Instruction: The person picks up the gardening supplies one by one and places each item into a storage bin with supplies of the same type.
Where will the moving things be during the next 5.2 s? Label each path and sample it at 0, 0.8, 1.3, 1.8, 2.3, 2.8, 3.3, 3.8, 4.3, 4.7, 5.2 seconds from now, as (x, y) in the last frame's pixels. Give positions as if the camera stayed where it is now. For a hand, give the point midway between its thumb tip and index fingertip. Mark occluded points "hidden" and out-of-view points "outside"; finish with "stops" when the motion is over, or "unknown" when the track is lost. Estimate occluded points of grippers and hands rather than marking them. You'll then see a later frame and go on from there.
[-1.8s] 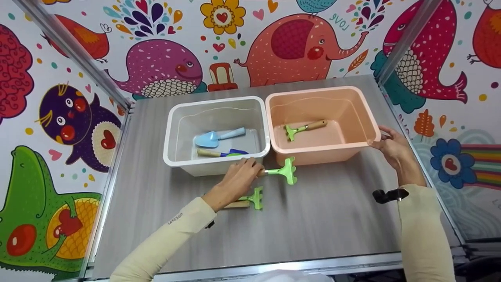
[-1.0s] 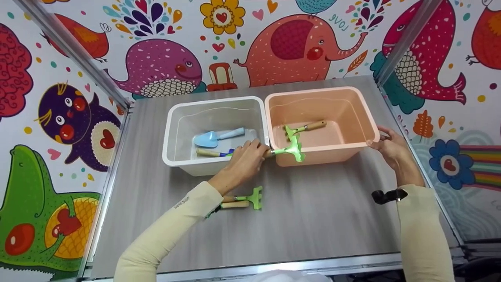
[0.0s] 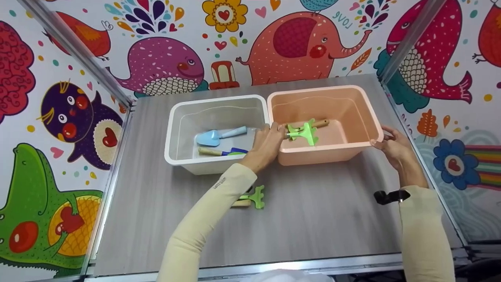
light green hand rake with wooden handle: (292, 134) (300, 132) (303, 138) (303, 141) (295, 143) (287, 145) stops
left hand: (280, 137) (292, 138) (297, 141) (297, 143) (293, 139) (291, 134) (284, 134) (289, 150) (282, 166) (271, 181) (255, 194)

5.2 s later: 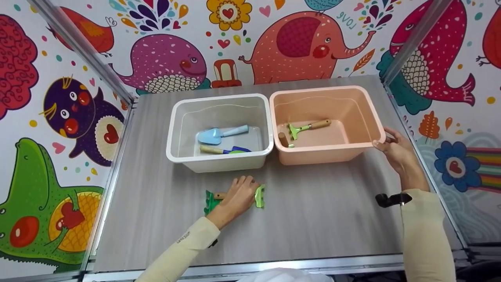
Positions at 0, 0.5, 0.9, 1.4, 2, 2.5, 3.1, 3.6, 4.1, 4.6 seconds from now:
light green hand rake with wooden handle: (256, 196) (256, 196) (256, 196) (234, 202) (238, 198) (246, 195) (265, 188) (269, 182) (276, 171) (287, 163)
left hand: (257, 193) (237, 196) (228, 197) (226, 199) (228, 197) (233, 194) (245, 189) (251, 182) (255, 177) (263, 166)

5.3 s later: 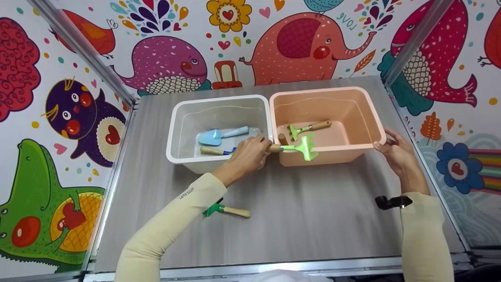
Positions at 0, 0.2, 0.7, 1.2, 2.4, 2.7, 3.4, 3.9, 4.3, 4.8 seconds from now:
light green hand rake with wooden handle: (286, 148) (288, 145) (288, 137) (294, 136) (304, 137) (304, 134) (305, 140) (310, 144) stops
left hand: (269, 151) (272, 149) (272, 145) (279, 145) (292, 134) (298, 133) (306, 133) (298, 130) (298, 137) (294, 153)

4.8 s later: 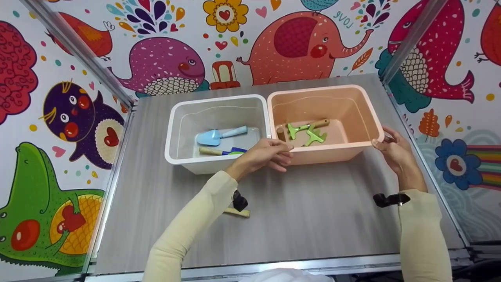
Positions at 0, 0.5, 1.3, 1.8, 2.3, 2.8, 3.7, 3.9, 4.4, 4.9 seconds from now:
dark green hand rake with pale wooden handle: (229, 211) (229, 211) (229, 211) (229, 211) (220, 214) (222, 214) (227, 211) (231, 208) (244, 203) (249, 201)
left hand: (293, 152) (278, 178) (247, 202) (241, 211) (237, 215) (237, 213) (237, 212) (241, 209) (250, 198) (257, 195)

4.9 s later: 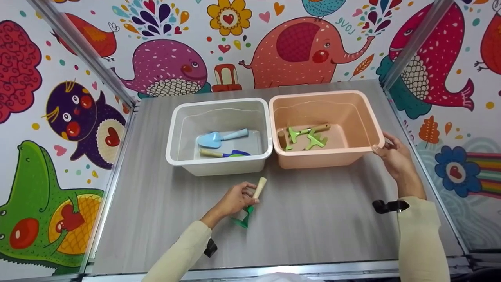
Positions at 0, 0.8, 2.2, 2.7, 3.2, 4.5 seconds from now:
dark green hand rake with pale wooden handle: (253, 202) (260, 194) (281, 158) (290, 141) (297, 130) (303, 130)
left hand: (257, 198) (265, 190) (288, 155) (298, 137) (305, 127) (312, 126)

